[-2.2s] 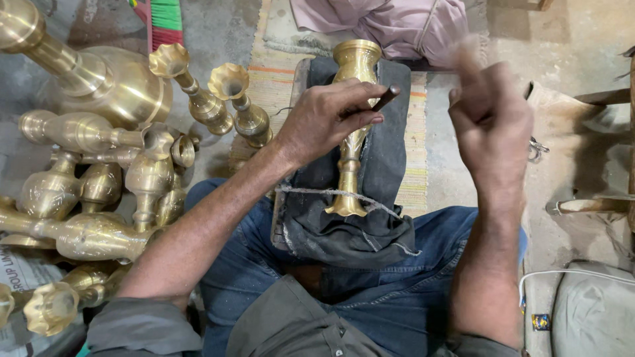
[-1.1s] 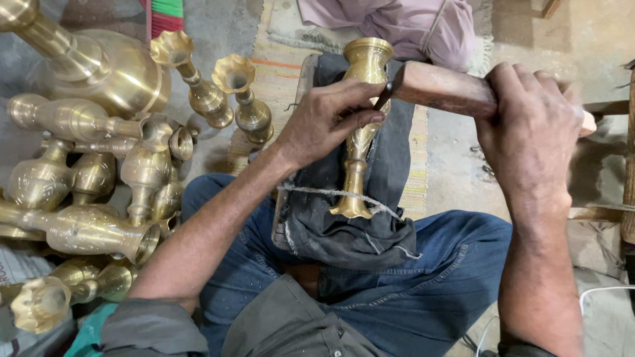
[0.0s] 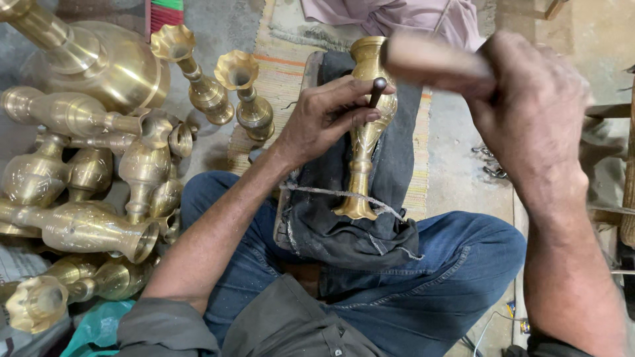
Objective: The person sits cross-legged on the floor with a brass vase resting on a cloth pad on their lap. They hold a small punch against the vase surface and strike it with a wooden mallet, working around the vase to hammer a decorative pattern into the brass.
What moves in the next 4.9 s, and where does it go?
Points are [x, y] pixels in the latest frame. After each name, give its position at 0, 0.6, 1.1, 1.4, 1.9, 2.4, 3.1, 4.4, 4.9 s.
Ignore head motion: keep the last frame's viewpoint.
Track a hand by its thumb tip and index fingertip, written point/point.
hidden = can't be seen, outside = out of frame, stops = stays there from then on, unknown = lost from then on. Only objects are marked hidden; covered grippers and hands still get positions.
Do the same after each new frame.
wooden mallet stick: [471, 74] [466, 67] [473, 70] [472, 70] [449, 64] [457, 77] [401, 68] [486, 81] [457, 103]
small metal punch: [375, 95] [368, 98] [363, 97] [358, 100] [354, 101] [348, 110] [322, 90] [405, 102] [399, 106]
left hand: [373, 119]/[384, 90] [371, 122]/[381, 93] [369, 119]/[374, 89] [364, 121]/[369, 94] [361, 122]/[367, 97] [354, 120]/[355, 107] [336, 106]/[333, 80] [398, 124]/[403, 94] [397, 125]/[397, 101]
right hand: [476, 85]/[495, 73] [474, 80]/[488, 63] [465, 79]/[482, 57] [470, 79]/[480, 59] [460, 82]/[470, 54] [454, 83]/[462, 58] [376, 110]/[396, 48] [461, 102]/[487, 86] [464, 109]/[492, 83]

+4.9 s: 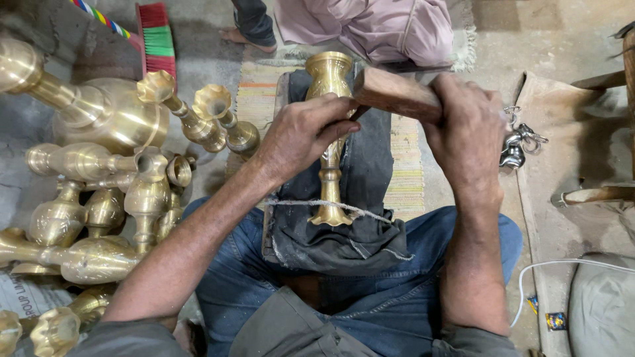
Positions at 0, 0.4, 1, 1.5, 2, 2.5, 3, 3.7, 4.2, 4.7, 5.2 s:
wooden mallet stick: [417, 101] [418, 91] [421, 93] [426, 96] [437, 71] [429, 91] [418, 86] [413, 72] [405, 82] [399, 85] [387, 72]
small metal punch: [357, 113] [359, 111] [353, 111] [347, 114] [346, 108] [342, 114] [338, 110] [329, 108] [323, 114] [320, 121] [313, 117]
left hand: [358, 131]/[355, 109] [356, 134]/[360, 102] [350, 133]/[354, 104] [346, 129]/[349, 102] [341, 130]/[348, 99] [342, 129]/[343, 104] [339, 132]/[344, 103] [332, 131]/[338, 106] [329, 132]/[332, 108] [326, 132]/[325, 117] [318, 132]/[319, 113]
right hand: [425, 105]/[445, 77] [421, 105]/[437, 84] [413, 104]/[435, 90] [427, 99]/[439, 84] [429, 93]/[448, 81] [427, 94]/[441, 81] [422, 93]/[435, 77] [422, 80]/[434, 71] [401, 81]/[410, 61] [397, 81]/[402, 63] [393, 73]/[401, 64]

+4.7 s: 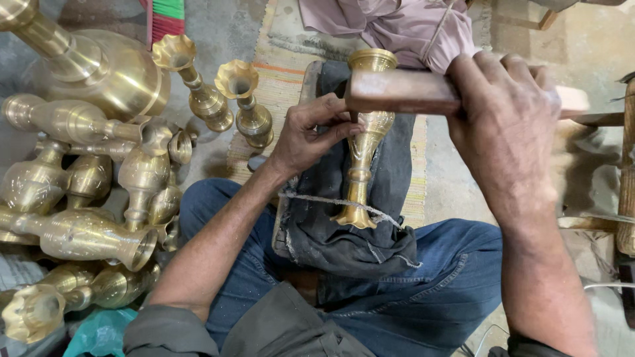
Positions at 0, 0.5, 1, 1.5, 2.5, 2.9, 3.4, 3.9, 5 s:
wooden mallet stick: [451, 95] [441, 80] [425, 98] [448, 107] [403, 90] [449, 96] [463, 123] [473, 121] [495, 101]
small metal punch: [354, 117] [347, 112] [337, 118] [362, 102] [356, 98] [401, 111] [396, 120] [403, 114] [394, 113]
left hand: [357, 129]/[361, 114] [350, 129]/[354, 109] [341, 131]/[345, 119] [367, 125]/[368, 95] [361, 121]/[362, 90] [397, 133]/[403, 103] [398, 133]/[407, 106] [397, 132]/[406, 103] [387, 134]/[395, 107]
right hand: [448, 91]/[462, 74] [447, 82]/[460, 74] [433, 92]/[446, 70] [442, 118]/[459, 112] [377, 117]/[387, 56] [420, 118]/[452, 91] [467, 126]/[488, 116] [476, 128]/[492, 126] [474, 124]/[493, 114]

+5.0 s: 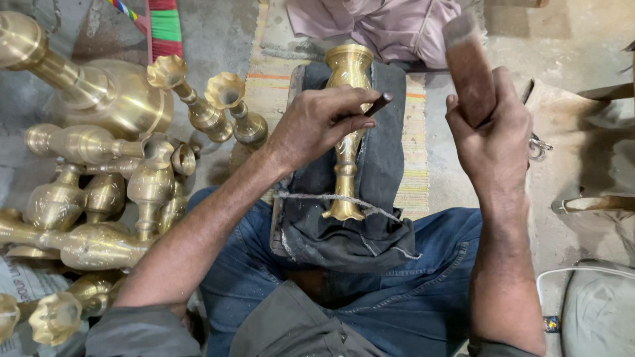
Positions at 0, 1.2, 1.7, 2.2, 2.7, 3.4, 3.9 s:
wooden mallet stick: [474, 84] [454, 75] [433, 82] [434, 88] [421, 77] [432, 86] [427, 80]
small metal punch: [375, 107] [360, 105] [354, 105] [347, 109] [341, 107] [335, 114] [331, 112]
left hand: [370, 129]/[375, 101] [357, 128]/[364, 98] [354, 125]/[359, 98] [350, 123]/[353, 102] [342, 128]/[349, 103] [340, 124]/[341, 110] [337, 128]/[342, 111]
right hand: [457, 110]/[473, 97] [450, 92]/[465, 85] [434, 94]/[454, 72] [438, 89]/[446, 77] [428, 87]/[438, 72] [434, 83]/[439, 68] [429, 74]/[434, 63]

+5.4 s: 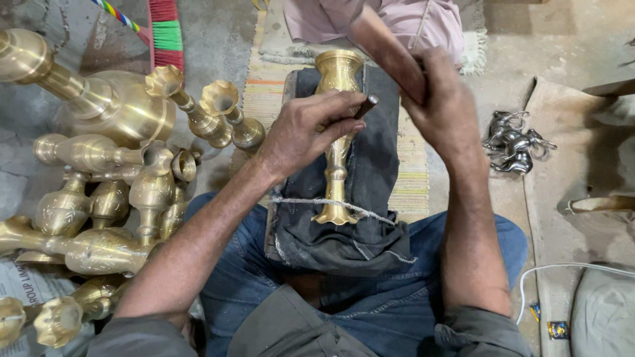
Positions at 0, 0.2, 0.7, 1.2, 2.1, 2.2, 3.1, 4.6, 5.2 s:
wooden mallet stick: [405, 71] [426, 72] [429, 91] [417, 92] [421, 96] [432, 86] [421, 84] [402, 71] [406, 76]
small metal punch: [363, 109] [368, 114] [365, 116] [364, 115] [355, 116] [357, 113] [344, 115] [328, 110] [322, 118]
left hand: [361, 131]/[364, 98] [365, 135]/[369, 106] [363, 134]/[362, 114] [361, 136]/[362, 112] [354, 131]/[358, 107] [350, 132]/[359, 102] [344, 129]/[348, 106] [336, 131]/[337, 106] [331, 132]/[329, 114]
right hand: [394, 90]/[413, 57] [429, 88]/[443, 63] [430, 94]/[440, 80] [424, 91]/[437, 83] [427, 103]/[439, 84] [424, 100]/[441, 79] [423, 85]/[429, 70] [409, 72]/[424, 62] [406, 71]/[410, 55]

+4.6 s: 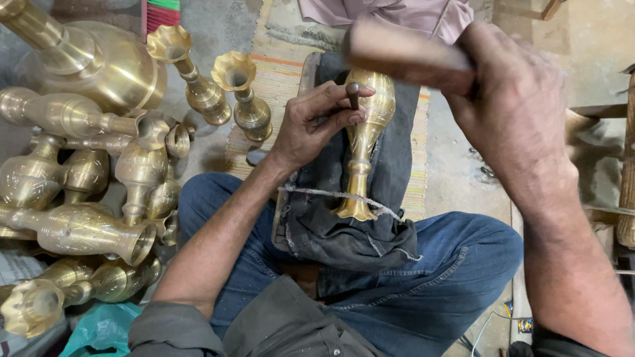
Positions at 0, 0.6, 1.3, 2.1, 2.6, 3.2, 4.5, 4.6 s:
wooden mallet stick: [446, 67] [451, 74] [418, 54] [406, 84] [467, 62] [468, 78] [446, 94] [464, 82]
small metal punch: [354, 98] [347, 105] [325, 95] [401, 101] [397, 105] [399, 107] [384, 109] [389, 105]
left hand: [359, 121]/[364, 95] [354, 121]/[355, 102] [332, 104]/[332, 83] [390, 124]/[397, 92] [390, 129]/[398, 102] [393, 130]/[400, 99] [383, 128]/[379, 111] [381, 129]/[393, 99]
right hand: [452, 70]/[473, 61] [451, 68]/[462, 52] [417, 67]/[436, 29] [387, 106]/[400, 58] [459, 70]/[478, 46] [452, 92]/[472, 76] [456, 99]/[470, 86] [458, 95]/[472, 78]

